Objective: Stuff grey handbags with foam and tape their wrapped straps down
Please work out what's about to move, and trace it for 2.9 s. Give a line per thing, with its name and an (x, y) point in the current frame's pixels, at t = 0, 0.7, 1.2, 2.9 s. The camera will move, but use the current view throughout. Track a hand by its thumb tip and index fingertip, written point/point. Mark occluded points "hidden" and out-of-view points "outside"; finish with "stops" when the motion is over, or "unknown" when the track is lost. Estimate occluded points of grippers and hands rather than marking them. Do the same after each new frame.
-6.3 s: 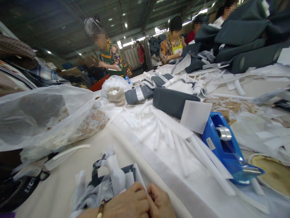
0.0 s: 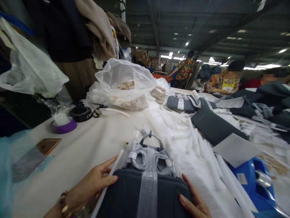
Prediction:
grey handbag with wrapped straps: (147, 193) (149, 193) (140, 178) (130, 163)
white foam sheet: (110, 180) (116, 171) (116, 170) (109, 168)
left hand: (118, 174)/(119, 158) (129, 175)/(125, 159) (126, 181)/(121, 162) (110, 160)/(109, 161)

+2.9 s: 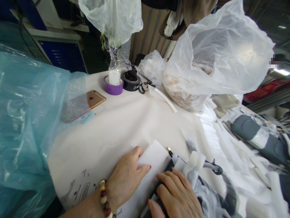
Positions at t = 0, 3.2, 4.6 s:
grey handbag with wrapped straps: (181, 203) hidden outside
white foam sheet: (144, 176) (156, 195) outside
left hand: (148, 165)/(145, 163) (174, 182)/(168, 176) outside

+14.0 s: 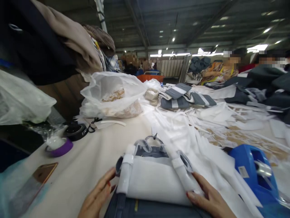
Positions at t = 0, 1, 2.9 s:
grey handbag with wrapped straps: (154, 197) (159, 215) (156, 166)
left hand: (111, 181)/(115, 171) (125, 152)/(125, 154) (144, 159)/(146, 154)
right hand: (189, 188)/(188, 171) (200, 196)/(191, 191) (175, 167)/(181, 165)

